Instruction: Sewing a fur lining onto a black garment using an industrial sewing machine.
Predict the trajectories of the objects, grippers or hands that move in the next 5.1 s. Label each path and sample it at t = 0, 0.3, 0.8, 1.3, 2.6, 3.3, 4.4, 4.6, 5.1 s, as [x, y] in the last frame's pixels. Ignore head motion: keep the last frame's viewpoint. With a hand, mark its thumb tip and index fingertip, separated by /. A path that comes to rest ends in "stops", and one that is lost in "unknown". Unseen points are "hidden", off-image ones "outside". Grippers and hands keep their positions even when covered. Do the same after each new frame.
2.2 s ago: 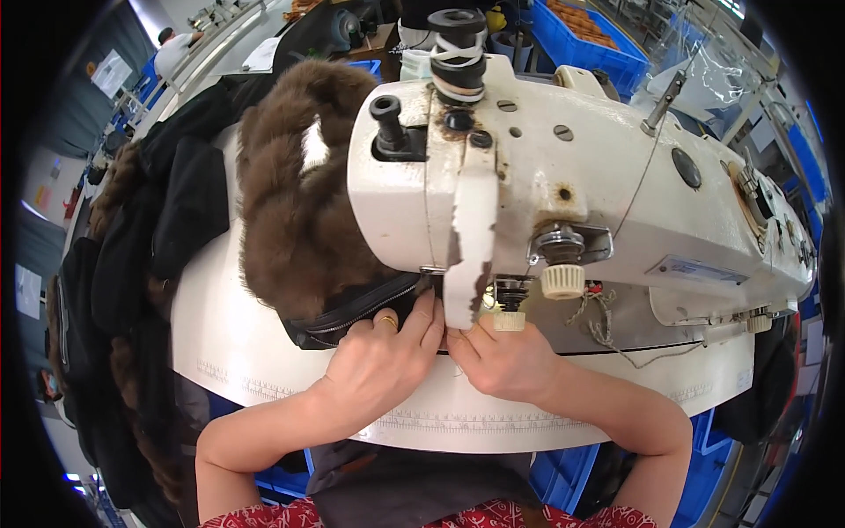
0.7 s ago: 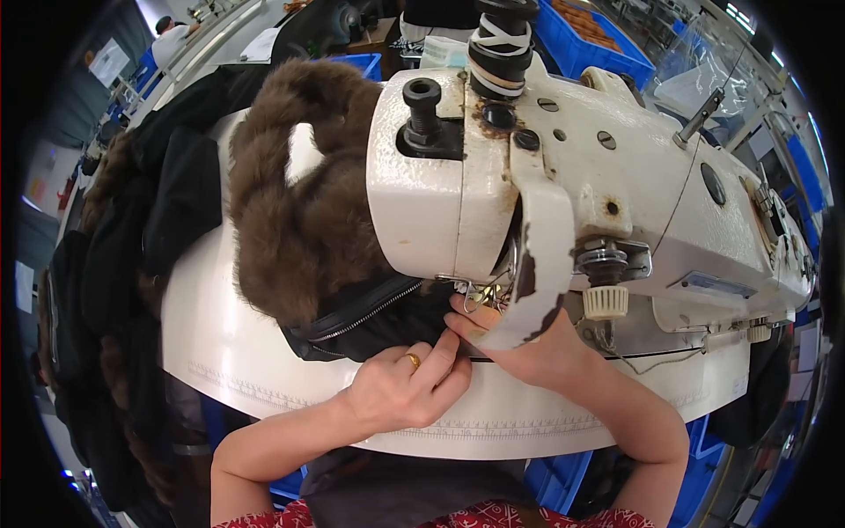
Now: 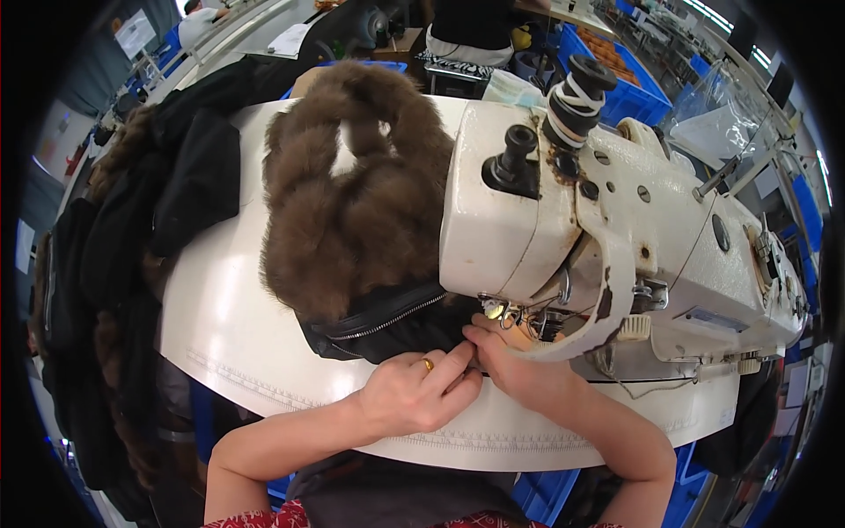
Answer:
black zippered piece with brown fur trim: [363, 231] [360, 229] [358, 231] [354, 232] [333, 236] [371, 233] [312, 327] [316, 349] [317, 367]
left hand: [458, 380]/[462, 370] [453, 386]/[459, 373] [460, 379]/[463, 370] [456, 370]/[472, 359] [463, 367]/[464, 365] [480, 357]/[483, 342] [413, 347]/[401, 333] [421, 345]/[422, 324] [417, 347]/[425, 336]
right hand: [487, 358]/[476, 335] [499, 360]/[481, 343] [492, 347]/[487, 338] [504, 347]/[512, 343] [494, 356]/[495, 347] [502, 338]/[487, 311] [467, 331]/[469, 322] [462, 339]/[466, 330] [452, 340]/[471, 334]

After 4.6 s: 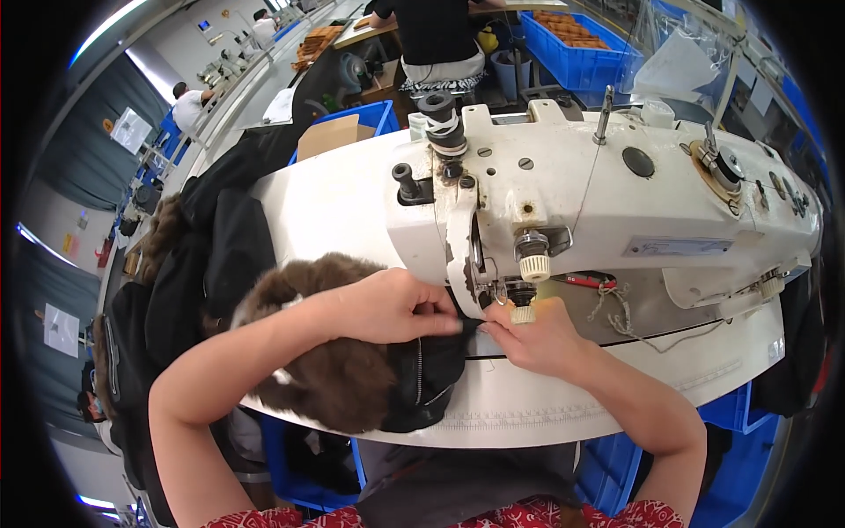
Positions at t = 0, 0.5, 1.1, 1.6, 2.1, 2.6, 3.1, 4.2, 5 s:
black zippered piece with brown fur trim: [359, 363] [361, 377] [360, 384] [346, 373] [326, 323] [355, 286] [355, 280] [373, 283] [374, 281]
left hand: [444, 341]/[444, 324] [441, 344]/[448, 335] [442, 341]/[437, 335] [435, 337]/[424, 326] [434, 322]/[436, 315] [446, 334]/[448, 327] [467, 366]/[470, 350] [471, 377]/[476, 349] [468, 371]/[471, 341]
right hand: [485, 332]/[489, 324] [474, 334]/[493, 326] [450, 387]/[462, 388] [440, 383]/[451, 380] [422, 340]/[426, 318] [438, 366]/[439, 339] [489, 448]/[485, 439] [521, 335]/[497, 318] [504, 338]/[482, 324]

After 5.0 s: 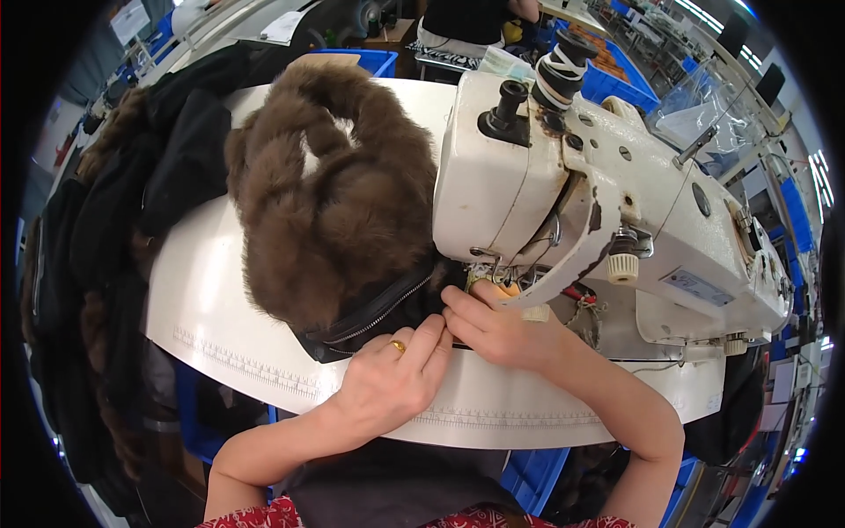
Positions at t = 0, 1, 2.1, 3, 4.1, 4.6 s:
black zippered piece with brown fur trim: [343, 231] [335, 229] [317, 220] [303, 232] [318, 363] [329, 383]
left hand: [430, 357]/[443, 326] [437, 368]/[445, 339] [440, 346]/[448, 318] [408, 336]/[412, 321] [430, 305]/[405, 282] [378, 269]/[392, 256]
right hand: [471, 329]/[453, 308] [487, 332]/[466, 314] [485, 333]/[492, 335] [456, 308]/[463, 301] [462, 305]/[471, 304] [452, 314]/[464, 318]

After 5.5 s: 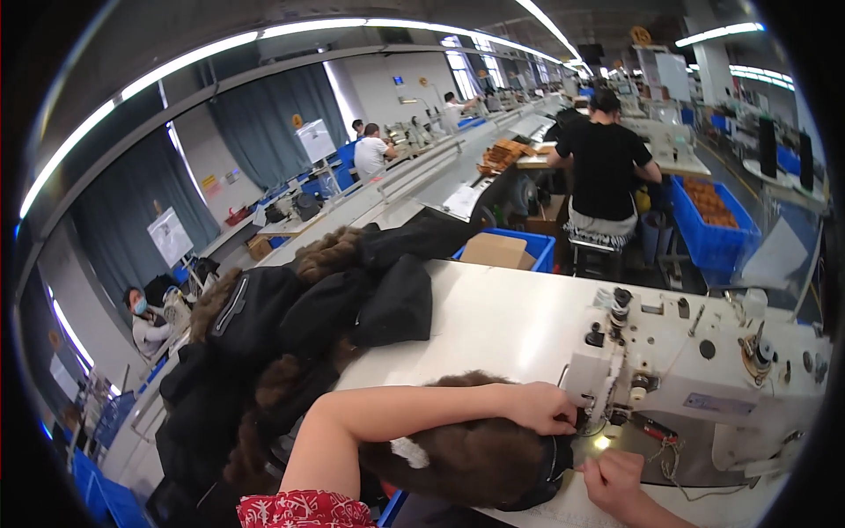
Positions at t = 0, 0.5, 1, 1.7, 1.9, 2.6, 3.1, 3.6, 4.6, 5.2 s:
black zippered piece with brown fur trim: [478, 459] [432, 444] stops
left hand: [567, 434]/[567, 427] [461, 372]/[468, 362] [331, 334]/[334, 327] [260, 261]/[269, 250] [296, 262]/[303, 252] [311, 266]/[322, 258] [319, 237]/[322, 221] [321, 255]/[326, 248] [313, 262]/[314, 252] [331, 250]/[329, 257]
right hand: [580, 472]/[586, 471] outside [434, 353]/[444, 340] [434, 415]/[429, 382] [434, 418]/[429, 388] unknown

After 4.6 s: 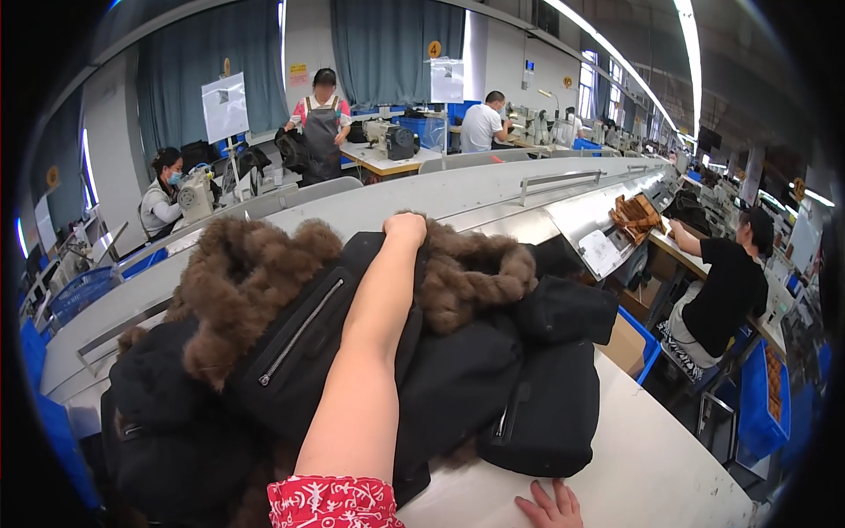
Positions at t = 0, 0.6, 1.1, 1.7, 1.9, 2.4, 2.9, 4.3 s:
black fur-trimmed piece with silver zipper pocket: [310, 327] [310, 327] [310, 327] [310, 327] [310, 327] [310, 327] [338, 325] [371, 274]
left hand: [412, 235]/[416, 220] [444, 233]/[432, 236] [444, 233]/[435, 229] [462, 239]/[457, 230] [501, 273]/[501, 263] [541, 481]/[547, 460] [383, 319]/[371, 285] [391, 228]/[392, 184]
right hand: outside/[526, 501] outside/[529, 499] [526, 527]/[531, 497] [518, 516]/[526, 484] [517, 510]/[525, 479] [510, 495]/[518, 456] unknown

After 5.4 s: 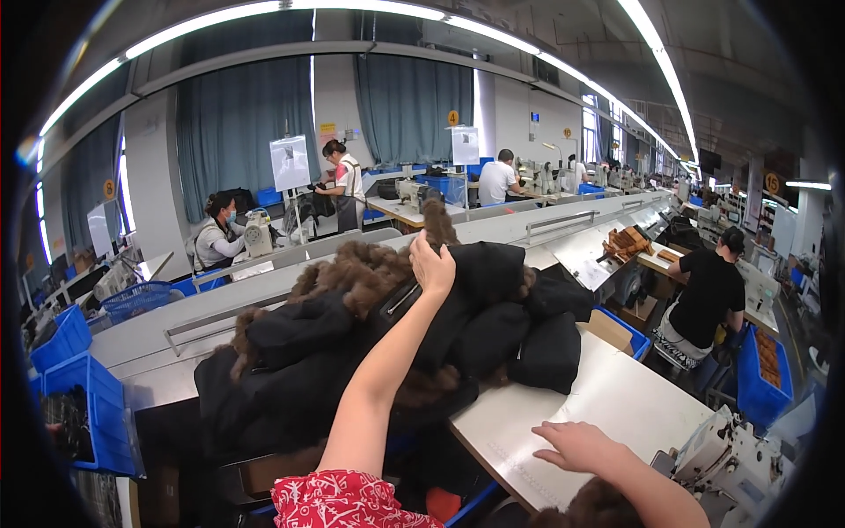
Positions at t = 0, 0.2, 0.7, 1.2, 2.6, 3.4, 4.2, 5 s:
black zippered piece with brown fur trim: [594, 510] [594, 510] [594, 510] [594, 510] [590, 478] [588, 474] [586, 473] [585, 488]
left hand: [443, 248]/[426, 237] [510, 326]/[502, 332] [541, 451]/[550, 435] [595, 484]/[566, 483] [640, 492]/[641, 482] [648, 498]/[628, 480] [645, 487]/[635, 481] [655, 483]/[650, 476]
right hand: [539, 458]/[541, 436] [647, 519]/[641, 511] outside outside outside/[611, 527] outside/[629, 512] outside/[628, 511] [628, 518]/[631, 510]

